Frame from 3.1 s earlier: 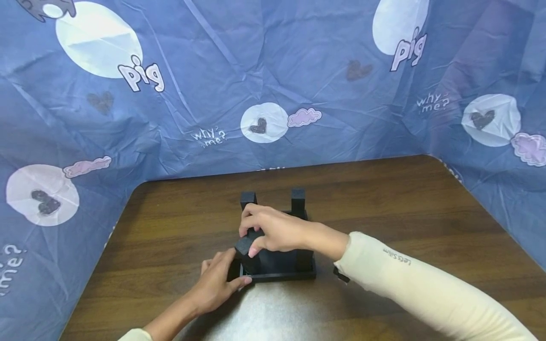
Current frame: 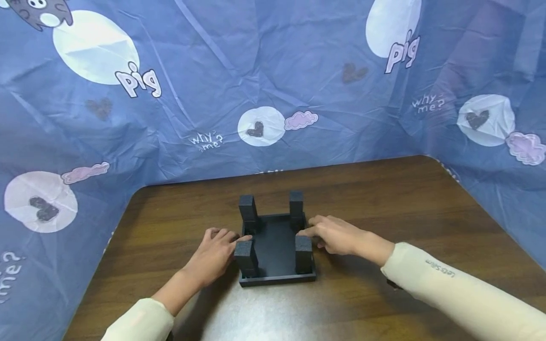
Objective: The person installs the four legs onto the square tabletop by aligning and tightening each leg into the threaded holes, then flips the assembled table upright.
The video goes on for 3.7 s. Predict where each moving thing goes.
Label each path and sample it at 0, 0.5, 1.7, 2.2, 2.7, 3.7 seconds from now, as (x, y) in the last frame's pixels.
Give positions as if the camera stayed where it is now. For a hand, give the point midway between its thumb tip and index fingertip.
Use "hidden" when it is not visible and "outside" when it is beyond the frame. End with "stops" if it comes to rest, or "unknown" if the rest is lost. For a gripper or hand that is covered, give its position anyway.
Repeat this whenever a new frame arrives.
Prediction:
black square table leg: (247, 259) (247, 259) (246, 259) (240, 244) (244, 199) hidden
black square tabletop with attached legs: (276, 249) (276, 249) (276, 248) (276, 248) (284, 238) (295, 229)
right hand: (305, 235) (303, 238) (303, 235) (311, 240) (322, 232) (329, 223)

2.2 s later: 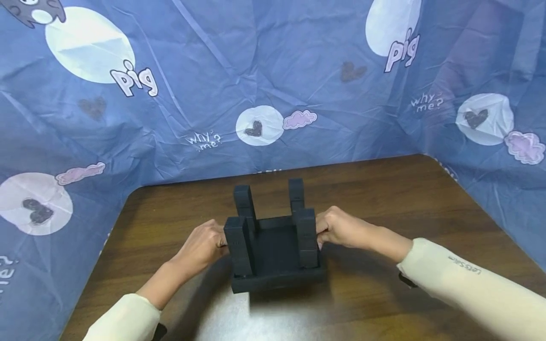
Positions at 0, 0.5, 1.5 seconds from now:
black square table leg: (239, 245) (242, 200) hidden
black square tabletop with attached legs: (276, 252) (282, 243) (292, 232)
left hand: (230, 246) (240, 244) (244, 236)
right hand: (311, 240) (321, 233) (328, 223)

